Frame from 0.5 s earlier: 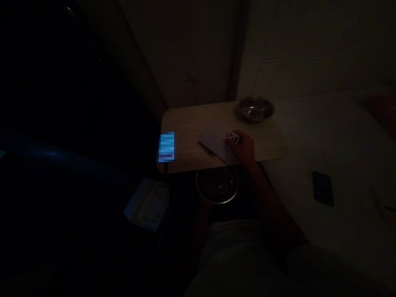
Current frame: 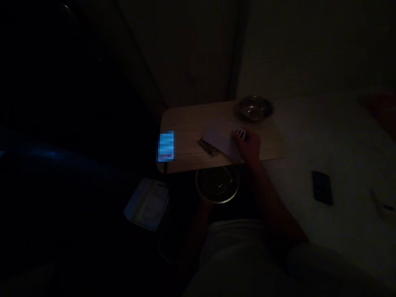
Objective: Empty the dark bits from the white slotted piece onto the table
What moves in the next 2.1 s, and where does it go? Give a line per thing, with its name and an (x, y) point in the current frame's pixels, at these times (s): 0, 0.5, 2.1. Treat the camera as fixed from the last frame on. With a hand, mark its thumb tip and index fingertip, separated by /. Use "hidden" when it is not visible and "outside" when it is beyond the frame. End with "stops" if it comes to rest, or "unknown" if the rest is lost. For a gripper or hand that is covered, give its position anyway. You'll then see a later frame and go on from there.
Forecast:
white slotted plastic piece: (225, 139) (245, 124) (246, 125)
right hand: (233, 133)/(235, 137) (259, 124)/(258, 124) (262, 121)/(261, 122)

